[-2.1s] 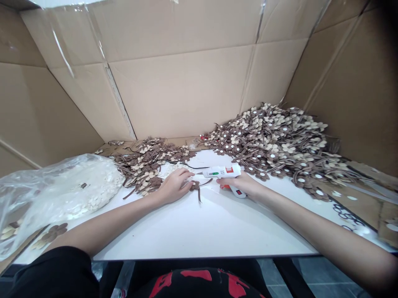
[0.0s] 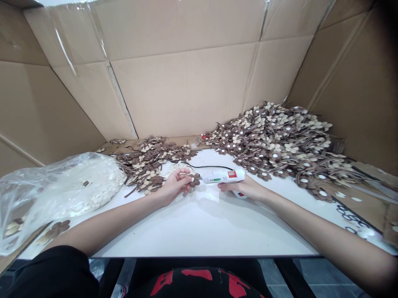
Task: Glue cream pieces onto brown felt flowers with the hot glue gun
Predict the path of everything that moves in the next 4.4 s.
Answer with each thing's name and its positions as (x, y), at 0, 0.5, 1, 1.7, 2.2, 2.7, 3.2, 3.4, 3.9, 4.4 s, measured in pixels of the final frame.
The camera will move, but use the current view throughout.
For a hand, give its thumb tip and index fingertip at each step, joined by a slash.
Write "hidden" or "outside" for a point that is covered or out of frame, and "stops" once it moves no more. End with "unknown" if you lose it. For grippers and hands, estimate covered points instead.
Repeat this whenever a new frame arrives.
white hot glue gun: (228, 176) (229, 176) (228, 176) (230, 175) (230, 175) (232, 174) (234, 171) stops
left hand: (194, 178)/(190, 173) (195, 178)/(190, 174) (194, 178)/(191, 174) (194, 177)/(191, 174) (193, 176)/(191, 173) (194, 176)/(191, 174) (195, 181)/(195, 175) (196, 182)/(194, 181) (195, 183)/(193, 182) (195, 185)/(194, 184)
right hand: (221, 187)/(221, 185) (221, 187)/(223, 187) (222, 188)/(224, 188) (223, 186)/(223, 186) (222, 186)/(223, 185) (223, 184)/(223, 183) (224, 179)/(225, 180) stops

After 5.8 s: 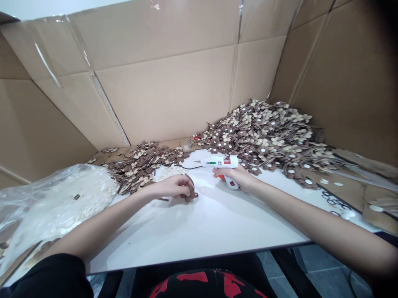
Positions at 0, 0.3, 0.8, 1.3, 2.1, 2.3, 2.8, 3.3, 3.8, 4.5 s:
white hot glue gun: (223, 163) (232, 161) (225, 162) (224, 164) (233, 159) (230, 162) (223, 172) (222, 173) stops
brown felt flower with stems: (190, 193) (229, 182) hidden hidden hidden hidden hidden hidden hidden hidden
left hand: (192, 196)/(195, 195) (229, 183)/(242, 181) (176, 131)/(178, 130) (158, 168)/(159, 164) (196, 187)/(199, 185) (191, 182)/(193, 179) (169, 182)/(170, 181) (172, 183)/(173, 184) (184, 180)/(185, 179) (187, 180)/(188, 180)
right hand: (215, 172)/(216, 171) (218, 170)/(217, 167) (217, 171)/(218, 170) (216, 172)/(218, 172) (220, 167)/(219, 163) (219, 171)/(219, 171) (220, 183)/(220, 182) (222, 184)/(219, 182) (220, 185)/(221, 186) (222, 187)/(222, 185)

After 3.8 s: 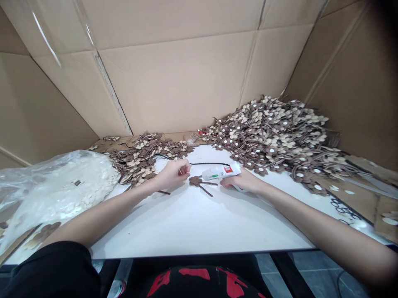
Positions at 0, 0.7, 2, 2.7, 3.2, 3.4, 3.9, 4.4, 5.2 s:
left hand: (187, 174)/(187, 174) (190, 175)/(191, 175) (190, 173)/(190, 171) (193, 173)/(191, 169) (192, 175)/(191, 175) (192, 179)/(193, 181) (194, 183)/(198, 183) (193, 181)/(198, 181) (192, 177)/(195, 176)
right hand: (224, 183)/(225, 183) (226, 185)/(226, 183) (224, 182)/(221, 179) (224, 181)/(220, 178) (223, 178)/(222, 176) stops

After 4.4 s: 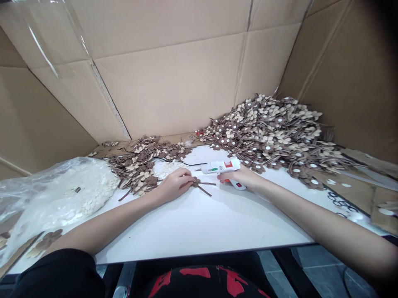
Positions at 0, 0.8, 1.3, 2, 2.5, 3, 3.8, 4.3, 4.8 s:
brown felt flower with stems: (195, 182) (195, 182) (193, 181) (194, 184) (205, 209) hidden hidden hidden hidden
left hand: (191, 183)/(196, 182) (190, 178)/(194, 177) (191, 183)/(189, 180) (196, 183)/(198, 179) (204, 214)/(213, 201) (181, 137)/(185, 129) (154, 145)/(153, 142) (197, 187)/(200, 188) (182, 174)/(184, 176)
right hand: (220, 178)/(220, 176) (221, 178)/(219, 174) (221, 177)/(218, 173) (221, 178)/(219, 175) (220, 178)/(220, 173) (220, 178)/(220, 176) (220, 177)/(219, 175) (220, 171)/(220, 168) (220, 173)/(220, 172)

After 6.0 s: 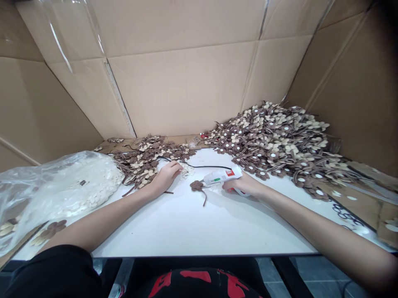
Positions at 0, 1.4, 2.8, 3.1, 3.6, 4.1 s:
left hand: (180, 171)/(183, 171) (182, 172)/(184, 173) (188, 177)/(185, 176) (190, 178)/(192, 178) (192, 182)/(193, 179) (191, 184)/(194, 185)
right hand: (227, 187)/(230, 187) (227, 188)/(228, 187) (225, 186)/(223, 183) (225, 186)/(223, 183) (226, 186)/(223, 183) (227, 183)/(226, 180)

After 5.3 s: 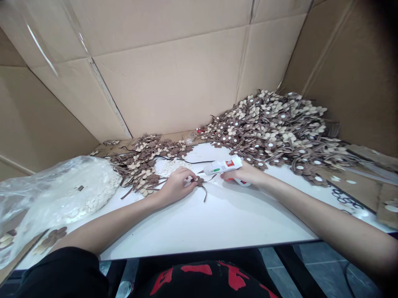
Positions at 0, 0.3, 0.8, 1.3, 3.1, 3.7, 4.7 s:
brown felt flower with stems: (198, 181) (199, 182) (199, 183) (199, 182) (266, 158) hidden hidden
left hand: (197, 182)/(198, 180) (196, 182)/(200, 181) (197, 180)/(200, 182) (198, 182)/(201, 182) (251, 168)/(251, 158) (166, 150)/(167, 148) (181, 152)/(182, 150)

